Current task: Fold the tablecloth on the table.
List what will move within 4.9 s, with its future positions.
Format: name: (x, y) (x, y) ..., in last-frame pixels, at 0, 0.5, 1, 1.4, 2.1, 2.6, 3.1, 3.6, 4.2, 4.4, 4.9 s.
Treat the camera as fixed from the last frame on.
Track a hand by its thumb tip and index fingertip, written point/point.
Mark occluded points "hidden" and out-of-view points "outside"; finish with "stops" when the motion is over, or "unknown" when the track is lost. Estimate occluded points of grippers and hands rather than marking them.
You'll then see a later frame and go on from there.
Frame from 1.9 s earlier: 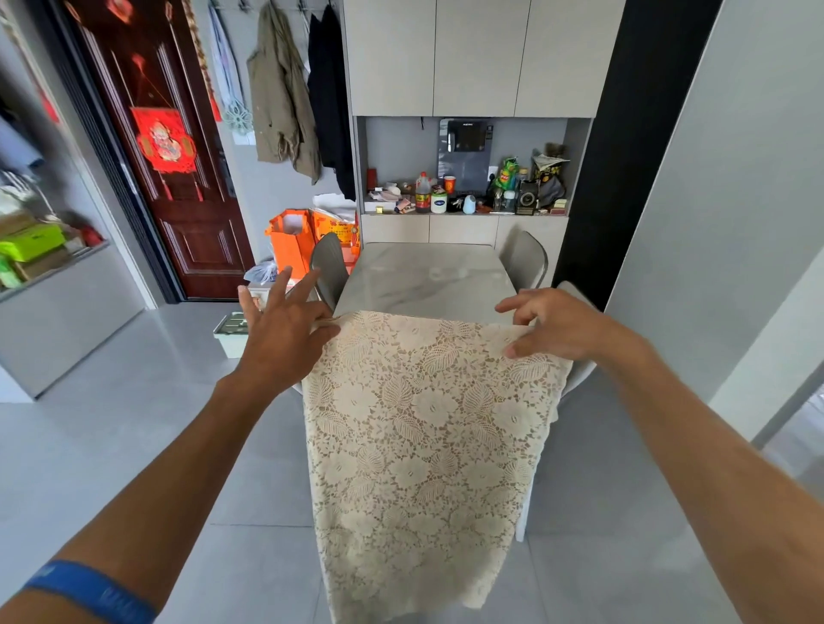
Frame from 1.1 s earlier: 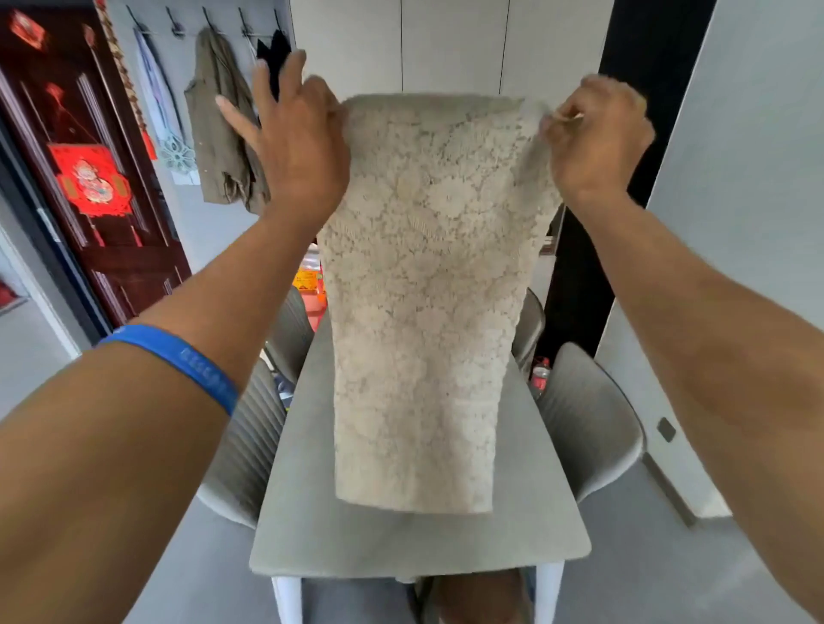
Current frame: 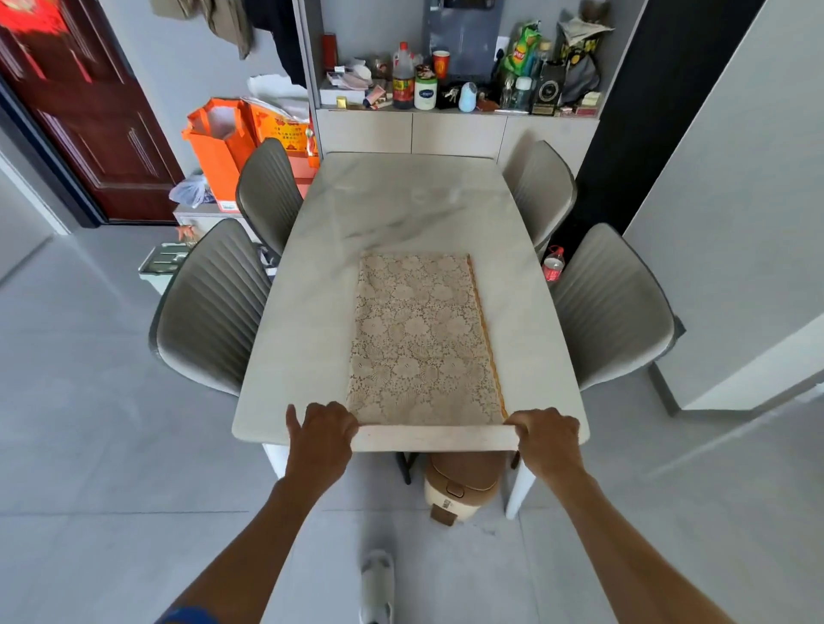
cream lace tablecloth: (422, 350) (420, 343) (421, 334) (421, 338) (422, 337) (426, 333) (419, 320) (420, 325) (415, 332) stops
left hand: (344, 438)/(350, 442) (356, 363)/(364, 363) (370, 361)/(362, 347) (390, 418)/(375, 396) (352, 440)/(362, 412) (359, 397)/(352, 398) (366, 329)/(357, 331) (353, 364)/(350, 368) (346, 389)/(347, 389) (362, 392)/(364, 382) (381, 406)/(375, 383)
right hand: (522, 422)/(504, 417) (487, 364)/(475, 356) (475, 364)/(476, 347) (455, 415)/(461, 389) (495, 431)/(482, 409) (499, 398)/(510, 393) (475, 326)/(479, 321) (485, 353)/(490, 357) (486, 357)/(487, 354) (478, 379)/(472, 347) (462, 397)/(468, 372)

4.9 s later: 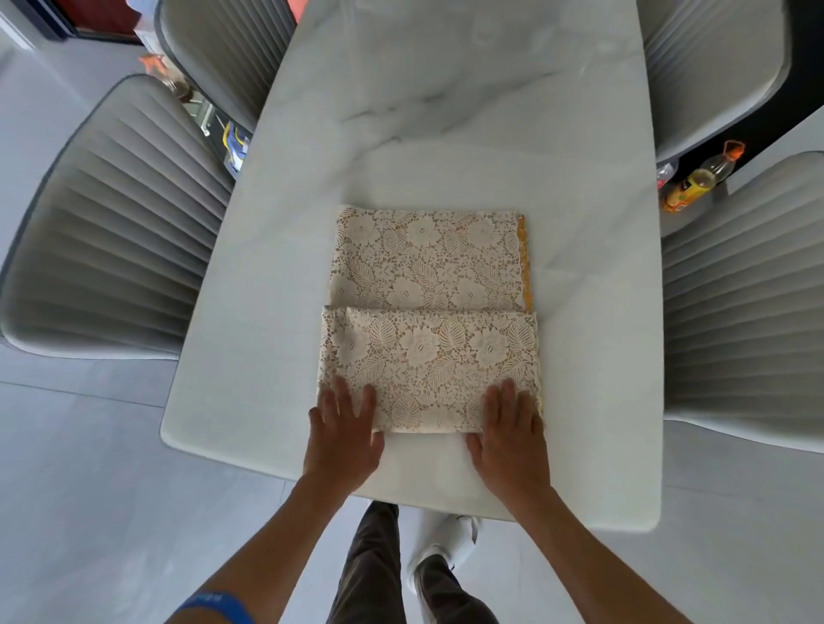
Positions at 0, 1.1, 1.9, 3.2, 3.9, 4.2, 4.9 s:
cream lace tablecloth: (431, 322) (428, 332) (444, 299) (460, 331) (458, 330) (461, 328) (461, 293)
left hand: (360, 439)/(357, 396) (332, 288)/(335, 270) (390, 297)/(379, 288) (413, 412)/(416, 403) (390, 409)/(415, 353) (408, 397)/(430, 363) (400, 307)/(394, 330)
right hand: (483, 441)/(500, 400) (517, 287)/(521, 270) (471, 280)/(463, 294) (500, 410)/(502, 420) (529, 409)/(488, 373) (501, 411)/(483, 373) (505, 320)/(505, 346)

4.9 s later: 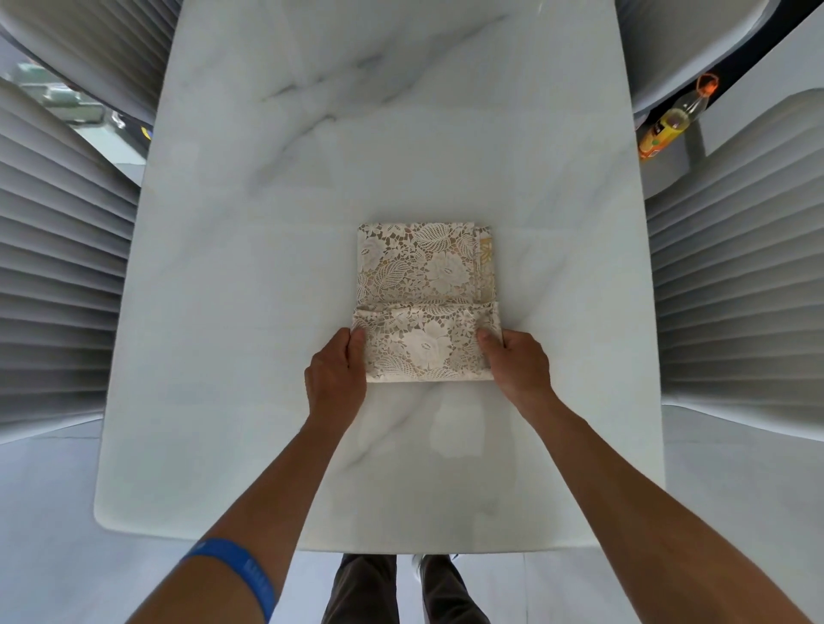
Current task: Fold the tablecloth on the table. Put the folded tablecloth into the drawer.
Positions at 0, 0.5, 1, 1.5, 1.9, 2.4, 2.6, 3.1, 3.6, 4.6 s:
cream lace tablecloth: (426, 304) (425, 301) (422, 299) (424, 311) (431, 281) (423, 273) (421, 268) (420, 273) (436, 338) outside
left hand: (356, 330)/(352, 360) (358, 326)/(346, 317) (362, 377)/(386, 301) (379, 369)/(381, 324) (366, 281)/(364, 303) (353, 270)/(357, 293) (354, 271)/(356, 294) (362, 267)/(354, 274) (403, 310)/(400, 325) outside
right hand: (480, 328)/(483, 358) (417, 362)/(424, 319) (467, 370)/(445, 312) (481, 347)/(457, 331) (485, 277)/(491, 267) (477, 247)/(488, 232) (409, 265)/(407, 233) (408, 272)/(410, 233) (427, 320)/(430, 287) outside

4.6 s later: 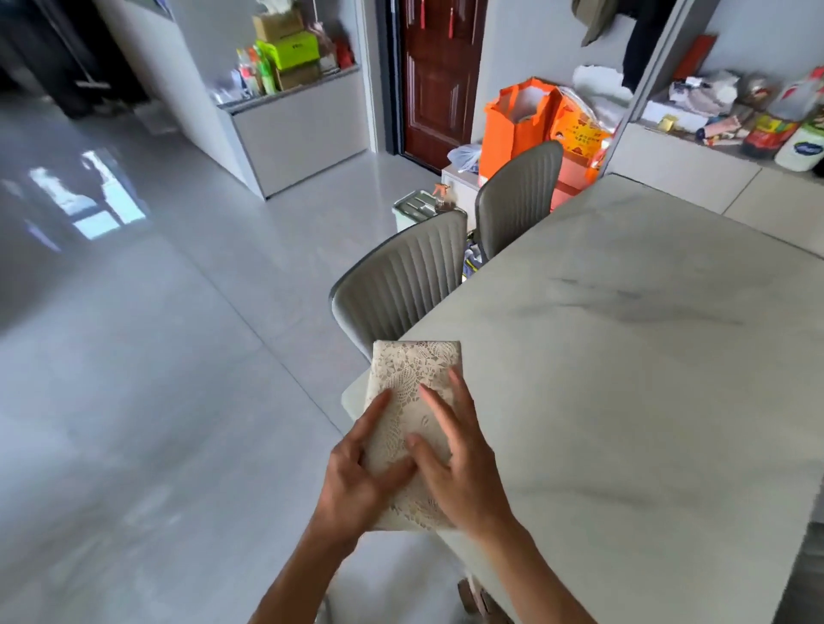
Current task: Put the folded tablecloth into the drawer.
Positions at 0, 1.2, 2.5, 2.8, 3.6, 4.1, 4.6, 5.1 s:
cream lace tablecloth: (412, 431) outside outside outside outside outside outside outside
left hand: (416, 459)/(393, 394) outside outside outside outside outside outside outside
right hand: (407, 432)/(422, 379) outside outside outside outside outside outside outside

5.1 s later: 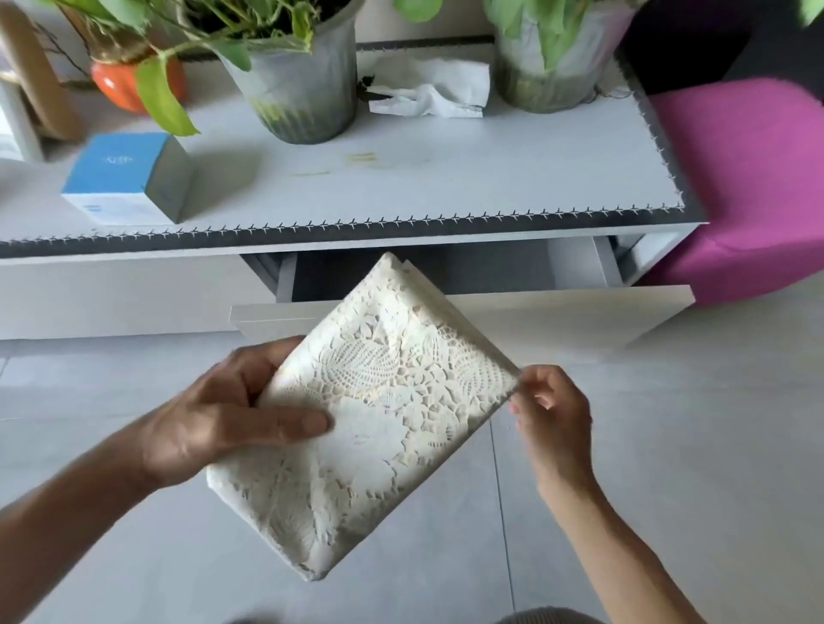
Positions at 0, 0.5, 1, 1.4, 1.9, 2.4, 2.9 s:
cream lace tablecloth: (360, 414) (401, 321) (454, 365) (463, 336) (441, 359) (440, 363) (436, 347)
grey cabinet drawer: (470, 309) (455, 399) (454, 422) (454, 422) (454, 422) (454, 422) (459, 400)
left hand: (324, 415)/(346, 372) (371, 308)/(410, 283) (401, 366)/(408, 341) (388, 361)/(387, 320) (373, 370)/(383, 306) (400, 376)/(394, 331) (343, 449)/(384, 417)
right hand: (526, 360)/(521, 358) (576, 306)/(550, 330) (532, 325)/(512, 321) (517, 316)/(519, 322) (495, 364)/(509, 334) (497, 341)/(505, 307) (517, 444)/(493, 407)

